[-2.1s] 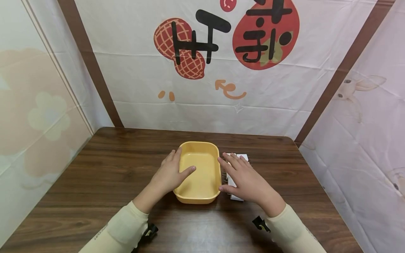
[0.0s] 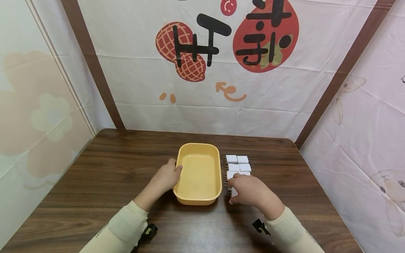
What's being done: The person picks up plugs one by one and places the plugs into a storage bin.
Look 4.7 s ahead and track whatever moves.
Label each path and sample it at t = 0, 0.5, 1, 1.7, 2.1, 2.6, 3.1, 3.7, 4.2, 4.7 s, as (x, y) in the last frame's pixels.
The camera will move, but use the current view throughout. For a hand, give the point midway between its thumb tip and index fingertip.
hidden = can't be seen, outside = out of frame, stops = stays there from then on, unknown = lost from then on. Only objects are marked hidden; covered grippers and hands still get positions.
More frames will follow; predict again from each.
white plug charger: (235, 193) (235, 193) (234, 195) (233, 196) (233, 197) (232, 197) (232, 195) (235, 191) (232, 188) (224, 184)
right hand: (222, 196) (225, 197) (227, 198) (228, 198) (229, 197) (228, 197) (227, 194) (229, 190) (225, 187) (217, 183)

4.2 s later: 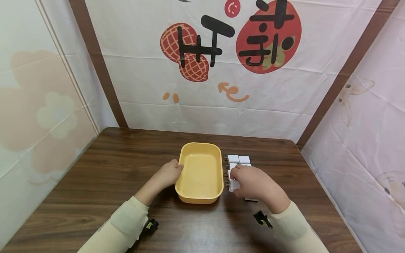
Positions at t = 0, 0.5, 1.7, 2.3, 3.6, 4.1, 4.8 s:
white plug charger: (235, 186) (227, 181) (204, 182) (195, 186) (188, 188) (186, 191) (185, 192)
right hand: (227, 185) (219, 182) (197, 182) (189, 187) (180, 189) stops

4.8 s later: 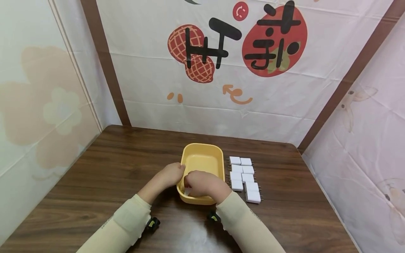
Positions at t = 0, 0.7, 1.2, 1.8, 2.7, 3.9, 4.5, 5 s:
right hand: (183, 190) (181, 190) (183, 189) (190, 187) (208, 184) (229, 184) stops

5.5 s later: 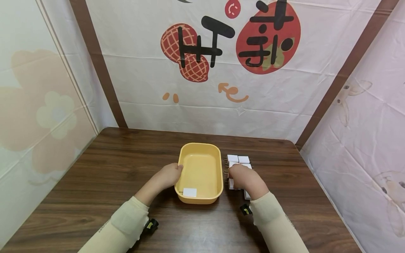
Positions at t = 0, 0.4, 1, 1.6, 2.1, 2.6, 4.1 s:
white plug charger: (232, 183) (231, 183) (231, 183) (233, 179) (232, 172) (223, 168) (199, 174)
right hand: (227, 185) (227, 185) (228, 182) (229, 179) (226, 174) (215, 170) (192, 176)

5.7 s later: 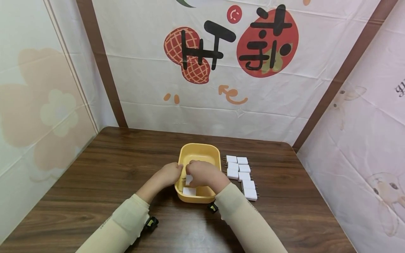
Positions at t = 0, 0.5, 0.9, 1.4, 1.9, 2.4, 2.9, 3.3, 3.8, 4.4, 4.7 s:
right hand: (183, 180) (183, 181) (181, 182) (181, 182) (180, 182) (181, 182) (180, 181) (182, 179) (186, 179) (192, 178) (196, 175)

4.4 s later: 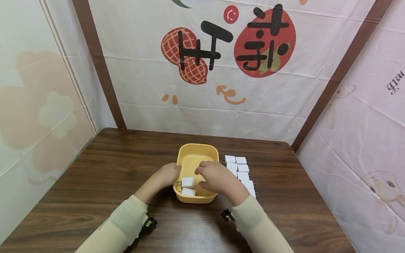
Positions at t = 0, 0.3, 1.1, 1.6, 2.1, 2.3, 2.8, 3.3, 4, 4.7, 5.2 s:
right hand: (190, 178) (195, 176) (209, 169) (214, 169) (218, 172) (219, 173) (221, 172) (222, 173) (222, 176) (222, 176) (221, 173)

